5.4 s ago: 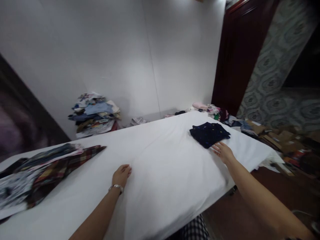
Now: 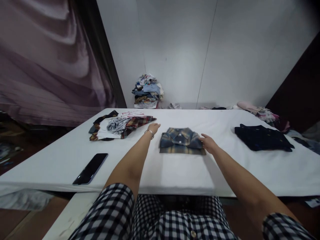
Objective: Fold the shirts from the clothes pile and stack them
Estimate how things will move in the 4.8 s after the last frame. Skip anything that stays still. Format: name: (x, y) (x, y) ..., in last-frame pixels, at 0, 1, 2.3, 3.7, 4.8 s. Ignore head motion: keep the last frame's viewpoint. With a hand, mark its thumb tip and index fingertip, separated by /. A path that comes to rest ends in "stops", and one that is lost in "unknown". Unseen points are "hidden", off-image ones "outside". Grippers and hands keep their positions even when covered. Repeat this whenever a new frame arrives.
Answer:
blue and yellow plaid shirt: (182, 141) (183, 142) hidden (179, 136) (174, 135)
left hand: (162, 125)/(162, 126) (165, 140)/(165, 139) unknown
right hand: (198, 137)/(198, 133) (195, 141)/(194, 140) (199, 115)/(200, 113) (192, 154)/(187, 155) (218, 159)/(215, 162)

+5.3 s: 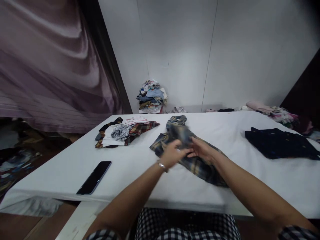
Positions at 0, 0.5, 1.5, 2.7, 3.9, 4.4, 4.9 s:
blue and yellow plaid shirt: (184, 143) (197, 145) (169, 138) (168, 146) (191, 150) (184, 148) (189, 155)
left hand: (185, 152)/(184, 147) (183, 156)/(183, 145) (128, 134)/(126, 130) (151, 165)/(152, 160) (168, 129)/(164, 128) (162, 140)/(161, 140) (167, 146)/(164, 146)
right hand: (190, 140)/(185, 140) (255, 131)/(254, 129) (196, 139)/(194, 137) (188, 125)/(190, 125) (222, 131)/(221, 130) (205, 134)/(204, 133) (229, 143)/(224, 142)

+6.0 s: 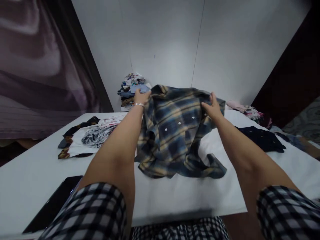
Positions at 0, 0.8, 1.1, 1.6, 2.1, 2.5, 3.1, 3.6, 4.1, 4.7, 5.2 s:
blue and yellow plaid shirt: (176, 130) (176, 142) (169, 141) (160, 142) (162, 138) (177, 145) (179, 145) (180, 152) (180, 155) (175, 153) (170, 141)
left hand: (149, 92)/(143, 90) (154, 159)/(158, 158) (126, 148)/(129, 140) (144, 176)/(139, 176) (153, 163)/(151, 170) (194, 187)/(194, 185) (198, 173)/(195, 170) (147, 185)/(150, 183) (142, 190)/(142, 182) (128, 174)/(127, 174) (135, 152)/(135, 157)

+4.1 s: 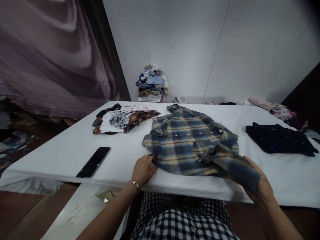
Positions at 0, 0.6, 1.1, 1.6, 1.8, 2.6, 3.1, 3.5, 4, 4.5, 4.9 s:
blue and yellow plaid shirt: (190, 142) (185, 138) (181, 130) (182, 131) (183, 133) (188, 133) (188, 133) (191, 134) (186, 135) (182, 135) (180, 133)
left hand: (154, 166)/(155, 160) (145, 148)/(144, 149) (150, 135)/(150, 140) (142, 137)/(142, 139) (142, 141)/(141, 146) (140, 143)/(140, 146) (151, 130)/(149, 132) (158, 128)/(154, 129) (148, 119)/(144, 117) (156, 131)/(154, 127) unknown
right hand: (243, 167)/(244, 158) (247, 141)/(247, 135) (218, 132)/(219, 129) (236, 135)/(234, 139) (232, 140)/(232, 143) (210, 150)/(207, 144) (211, 150)/(208, 144) (210, 150)/(208, 144) (211, 150)/(208, 144) (211, 149)/(208, 143) (211, 133)/(208, 132)

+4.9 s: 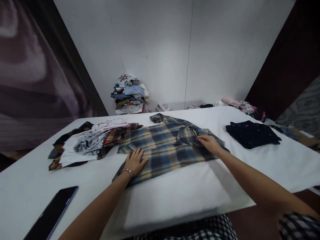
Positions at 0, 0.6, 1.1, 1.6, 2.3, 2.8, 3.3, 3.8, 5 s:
right hand: (199, 140)/(195, 140) (194, 128)/(193, 128) (188, 138)/(184, 136) unknown

